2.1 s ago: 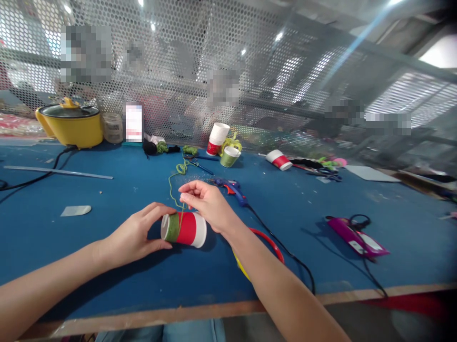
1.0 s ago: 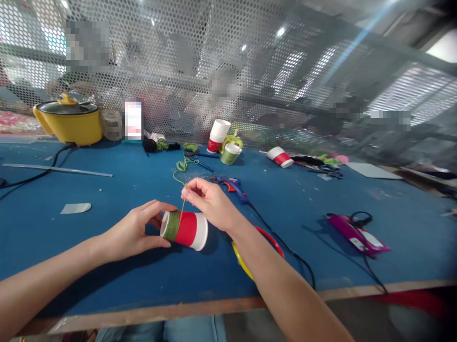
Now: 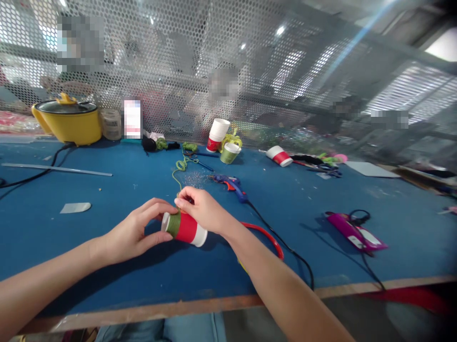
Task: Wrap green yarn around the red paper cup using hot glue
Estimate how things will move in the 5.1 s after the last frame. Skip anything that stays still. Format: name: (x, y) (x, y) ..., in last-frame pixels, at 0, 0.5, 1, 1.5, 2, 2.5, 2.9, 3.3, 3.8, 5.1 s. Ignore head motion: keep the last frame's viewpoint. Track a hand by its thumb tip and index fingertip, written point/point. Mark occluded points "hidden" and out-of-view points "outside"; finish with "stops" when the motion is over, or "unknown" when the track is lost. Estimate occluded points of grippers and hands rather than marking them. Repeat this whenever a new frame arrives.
red and white paper cup: (185, 228) (183, 225) (184, 228) (190, 232) (183, 218) (179, 197) (176, 197) (173, 193) (173, 190) (174, 197)
green yarn: (176, 177) (175, 176) (175, 175) (177, 172) (180, 165) stops
blue hot glue gun: (231, 182) (231, 182) (231, 182) (231, 182) (231, 182) (226, 174) (210, 176) (211, 194) (207, 202) (207, 196)
left hand: (170, 232)/(177, 213) (168, 231)/(176, 206) (165, 233)/(180, 213) (164, 235)/(191, 222) (160, 223)/(177, 208) (160, 201)/(173, 190) (156, 199)/(169, 191) (164, 201)/(168, 185) (164, 199)/(168, 185) (163, 203)/(170, 189)
right hand: (176, 199)/(180, 205) (176, 200)/(181, 206) (176, 200)/(180, 205) (176, 198)/(180, 202) (221, 171)/(219, 176) (232, 184)/(231, 179) (204, 184)/(204, 189) (204, 198)/(205, 202) (203, 204)/(204, 208) (201, 200)/(205, 203)

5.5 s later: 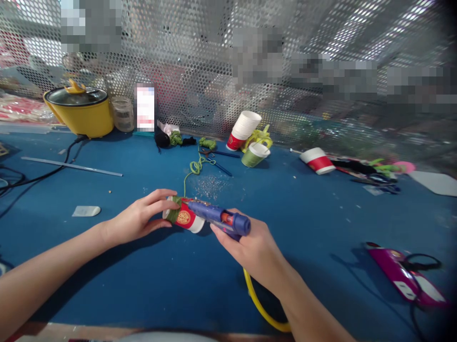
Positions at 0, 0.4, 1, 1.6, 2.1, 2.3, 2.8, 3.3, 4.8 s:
blue hot glue gun: (221, 218) (220, 221) (217, 227) (221, 219) (222, 218) (223, 219) (222, 221) (218, 225) (245, 192)
left hand: (170, 220)/(179, 207) (171, 220)/(177, 202) (172, 214)/(175, 197) (172, 222)/(179, 206) (171, 223)/(180, 212) (171, 223)/(179, 212) (171, 222)/(178, 208) (172, 218)/(175, 201) (173, 229)/(182, 219)
right hand: (214, 224)/(218, 228) (215, 226)/(218, 231) (213, 230)/(215, 236) (216, 224)/(219, 230) (216, 224)/(220, 230) (217, 224)/(220, 230) (216, 226)/(218, 231) (214, 231)/(216, 236) (210, 195)/(210, 210)

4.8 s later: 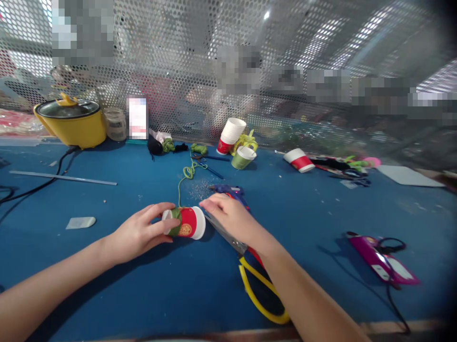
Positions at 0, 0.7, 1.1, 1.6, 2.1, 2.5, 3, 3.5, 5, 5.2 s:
red and white paper cup: (185, 222) (188, 232) (188, 232) (190, 237) (193, 242) (193, 240) (191, 239) (190, 240) (188, 230) (187, 231)
left hand: (170, 233)/(178, 223) (172, 240)/(180, 233) (172, 241)/(181, 232) (176, 246)/(181, 218) (177, 253)/(185, 224) (175, 246)/(184, 226) (176, 249)/(183, 227) (175, 242)/(182, 228) (171, 238)/(181, 218) (170, 237)/(181, 219)
right hand: (203, 199)/(204, 213) (184, 209)/(184, 217) (187, 210)/(188, 214) (192, 201)/(191, 195) (187, 205)/(186, 202) (185, 210)/(183, 208) (186, 211)/(182, 210) (184, 212)/(181, 211) (238, 202)/(238, 203) (238, 205)/(238, 201)

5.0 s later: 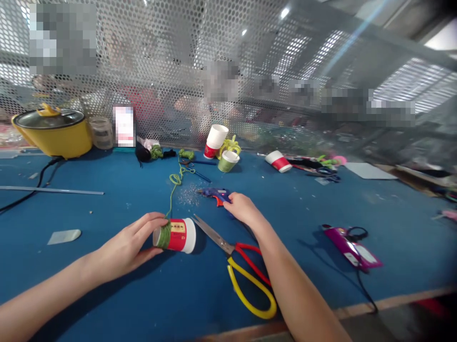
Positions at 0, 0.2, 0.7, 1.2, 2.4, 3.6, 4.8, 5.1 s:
red and white paper cup: (176, 235) (175, 235) (171, 227) (168, 227) (169, 228) stops
blue hot glue gun: (218, 195) (217, 195) (215, 206) (204, 223) (206, 225) (206, 228) (205, 221) (206, 224)
left hand: (159, 244)/(168, 223) (159, 243)/(169, 224) (154, 232)/(165, 220) (154, 231)/(164, 214) (154, 232)/(165, 219) (154, 233)/(165, 220) (152, 234)/(165, 229) (153, 233)/(165, 227)
right hand: (225, 204)/(225, 205) (225, 206)/(225, 203) (208, 220)/(204, 221) (198, 232)/(203, 236) (200, 234)/(205, 238) (201, 238)/(207, 243) (200, 230)/(200, 233) (200, 233)/(202, 236)

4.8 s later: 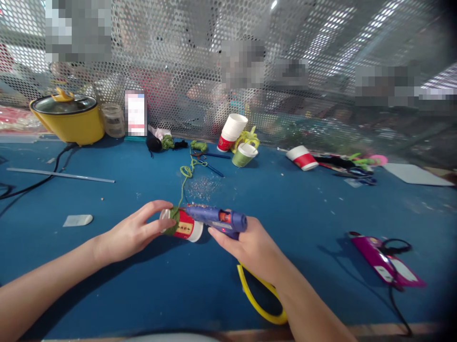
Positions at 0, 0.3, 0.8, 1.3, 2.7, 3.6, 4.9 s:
red and white paper cup: (183, 225) (182, 224) (179, 219) (180, 219) (187, 234) stops
blue hot glue gun: (218, 219) (220, 222) (220, 224) (236, 186) (237, 194) stops
left hand: (161, 226)/(175, 222) (162, 225)/(174, 220) (165, 227)/(171, 209) (162, 224)/(173, 213) (165, 235)/(179, 231) (167, 237)/(178, 216) (169, 239)/(179, 222)
right hand: (211, 227)/(212, 230) (212, 230)/(214, 233) (211, 235)/(214, 239) (232, 187)/(236, 199) (175, 202)/(182, 225) (184, 190)/(188, 198) (176, 203)/(182, 212)

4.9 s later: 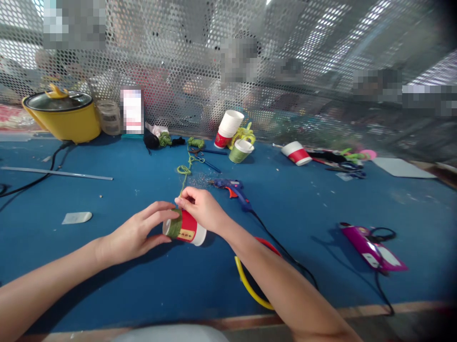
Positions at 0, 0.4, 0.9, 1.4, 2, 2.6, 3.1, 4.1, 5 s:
red and white paper cup: (185, 227) (185, 228) (184, 230) (187, 234) (189, 238) (189, 238) (190, 239) (185, 225) (184, 224)
green yarn: (184, 174) (185, 174) (184, 174) (183, 175) (172, 174) (172, 181) stops
left hand: (169, 234)/(179, 216) (168, 234)/(178, 214) (165, 235)/(182, 217) (165, 235)/(184, 227) (166, 234)/(185, 234) (168, 239)/(186, 235) (163, 234)/(185, 235) (155, 225)/(182, 228) (163, 224)/(180, 215)
right hand: (175, 198)/(181, 207) (175, 201)/(182, 208) (174, 203)/(180, 210) (173, 198)/(178, 204) (161, 152)/(163, 159) (174, 180)/(181, 193) (176, 196)/(171, 201) (231, 180)/(231, 183) (229, 200)/(226, 195)

